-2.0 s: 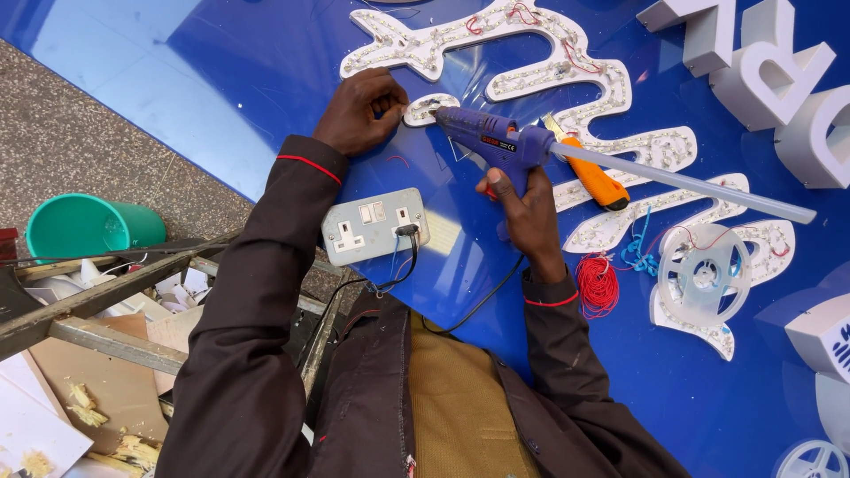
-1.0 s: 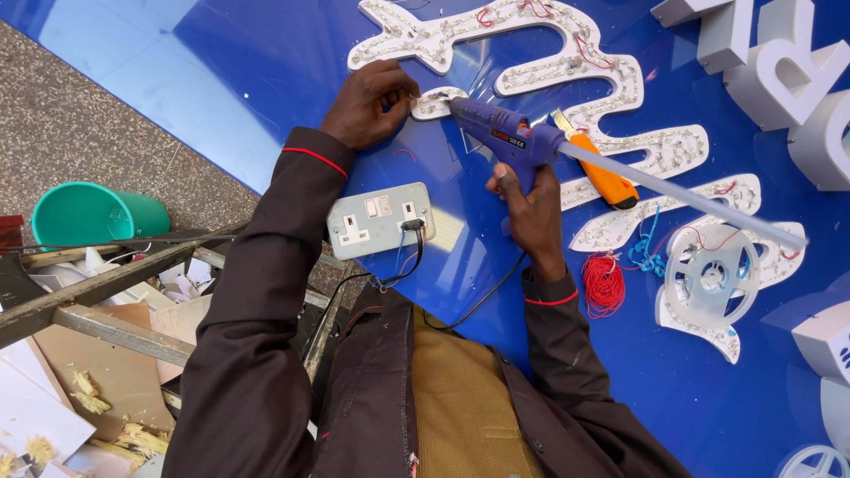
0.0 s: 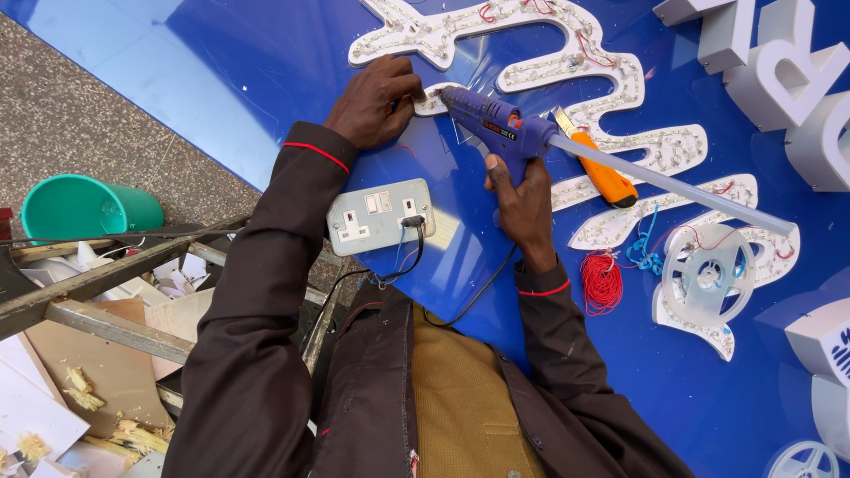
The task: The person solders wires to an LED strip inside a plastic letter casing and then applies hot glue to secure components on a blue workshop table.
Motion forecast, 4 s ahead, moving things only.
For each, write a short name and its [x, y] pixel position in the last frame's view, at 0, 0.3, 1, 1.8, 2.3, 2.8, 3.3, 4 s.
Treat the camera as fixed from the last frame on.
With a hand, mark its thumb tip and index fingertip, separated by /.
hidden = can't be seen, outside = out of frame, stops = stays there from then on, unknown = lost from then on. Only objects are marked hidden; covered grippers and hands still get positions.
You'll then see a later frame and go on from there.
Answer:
blue hot glue gun with glue stick: [502, 129] [504, 131] [501, 132] [500, 133] [502, 124] [523, 131] [524, 130] [501, 140]
right hand: [491, 157]/[492, 172] [491, 160]/[492, 176] [492, 162]/[485, 164] [488, 163]/[489, 163] [490, 156]/[494, 154] [512, 158]/[510, 159] [513, 153]/[502, 160] [491, 167]/[483, 172]

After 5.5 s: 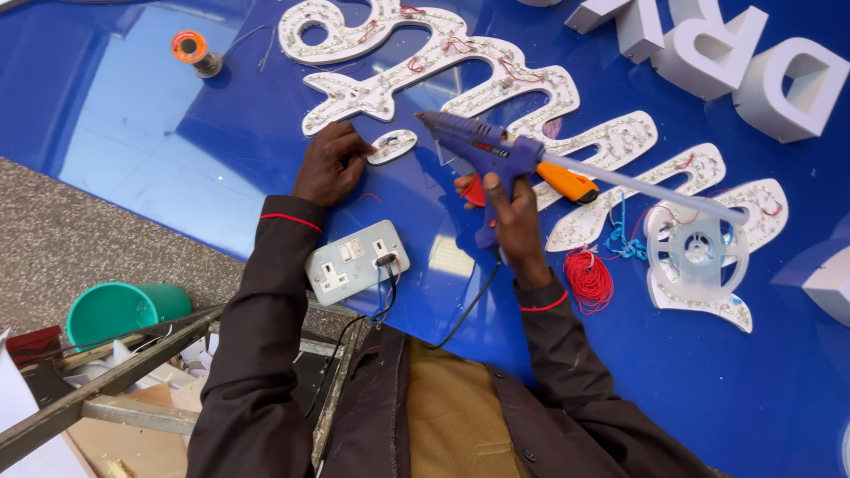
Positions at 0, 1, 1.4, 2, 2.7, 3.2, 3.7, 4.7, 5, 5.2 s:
blue hot glue gun with glue stick: [491, 149] [426, 92] [406, 82] [406, 94] [398, 74] [529, 49] [525, 31] [446, 20] stops
right hand: [489, 171]/[475, 170] [427, 108]/[425, 115] [410, 101]/[411, 107] [407, 116]/[415, 116] [400, 94]/[405, 97] [552, 78]/[513, 85] [545, 52]/[509, 60] [439, 40]/[438, 42] stops

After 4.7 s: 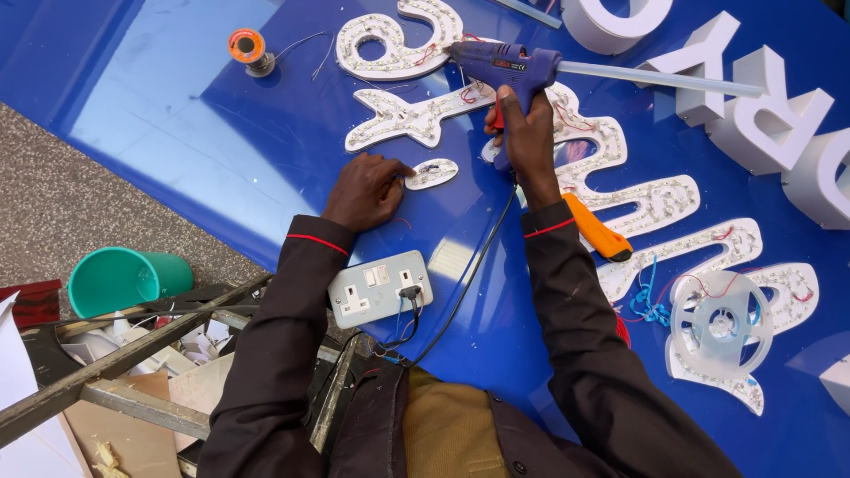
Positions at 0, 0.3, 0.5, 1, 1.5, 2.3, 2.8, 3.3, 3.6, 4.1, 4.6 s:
blue hot glue gun with glue stick: [513, 65] [507, 65] [511, 65] [497, 59] [496, 59] [481, 75] [475, 74] [483, 77] [470, 70] [462, 76] [458, 76]
right hand: [503, 85]/[499, 84] [497, 87]/[497, 82] [501, 87]/[500, 84] [489, 81]/[491, 72] [486, 83]/[494, 66] [476, 98]/[479, 91] [470, 93]/[473, 102] [475, 103]/[481, 91] [463, 95]/[469, 80] [457, 95]/[462, 107] [450, 98]/[457, 99]

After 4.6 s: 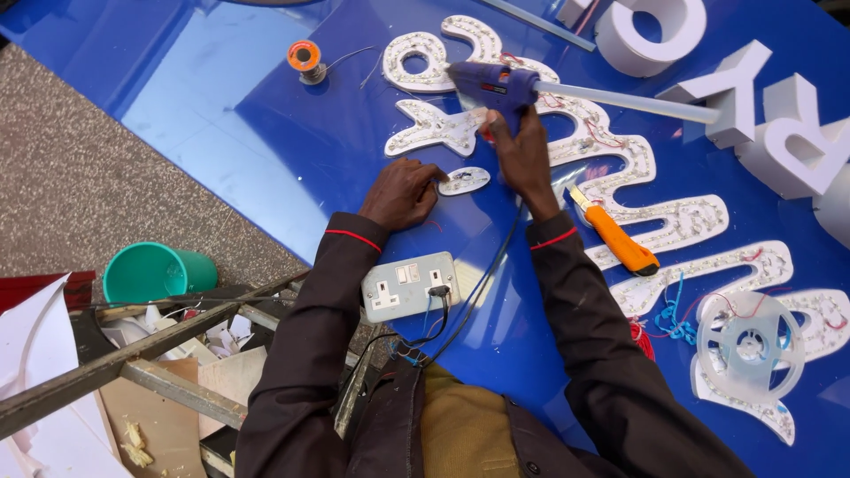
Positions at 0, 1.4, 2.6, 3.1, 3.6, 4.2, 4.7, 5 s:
blue hot glue gun with glue stick: [498, 88] [467, 84] [446, 64] [454, 63] [449, 62] [459, 62] [461, 48] [470, 35]
right hand: [490, 107]/[495, 109] [464, 102]/[467, 110] [442, 83]/[448, 88] [452, 83]/[456, 91] [447, 82]/[450, 91] [458, 83]/[459, 90] [461, 67]/[464, 72] [469, 52]/[470, 61]

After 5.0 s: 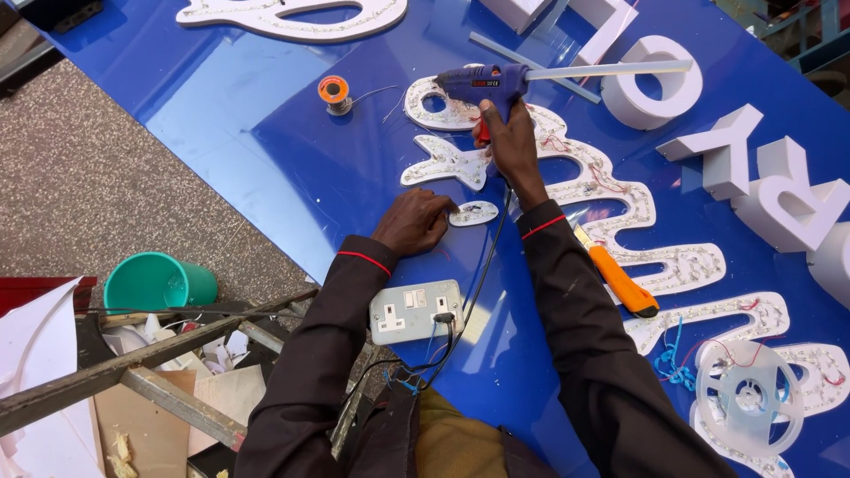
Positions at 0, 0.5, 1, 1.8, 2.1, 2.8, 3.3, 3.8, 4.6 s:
blue hot glue gun with glue stick: [489, 84] [491, 85] [493, 83] [525, 97] [518, 110] [524, 115] [527, 118] [539, 119] [554, 88]
right hand: [487, 99]/[487, 106] [488, 100]/[489, 108] [489, 100]/[492, 107] [520, 111]/[522, 116] [516, 125]/[516, 130] [520, 131]/[520, 136] [524, 135]/[524, 142] [535, 135]/[536, 140] [550, 103]/[548, 106]

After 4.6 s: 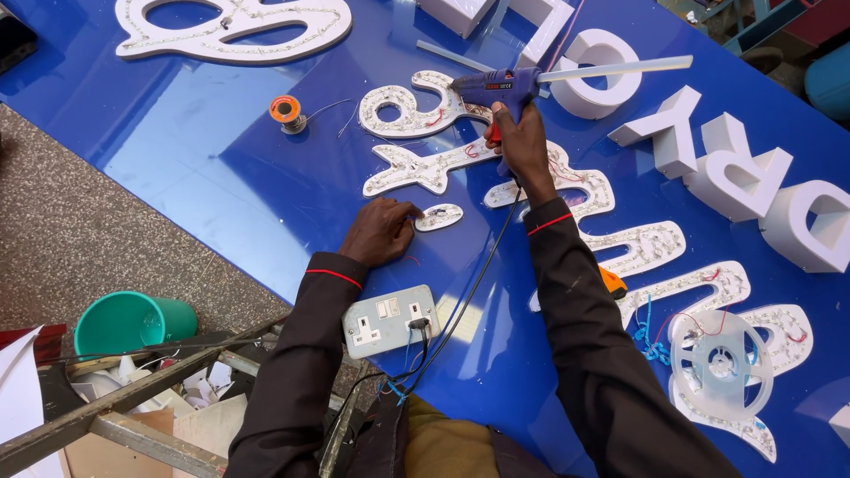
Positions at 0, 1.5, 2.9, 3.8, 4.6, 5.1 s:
blue hot glue gun with glue stick: [501, 88] [502, 85] [472, 74] [520, 89] [524, 114] [514, 114]
right hand: [499, 102]/[498, 105] [499, 100]/[499, 103] [466, 89]/[473, 78] [519, 106]/[517, 108] [522, 127]/[519, 132] [512, 129]/[511, 134]

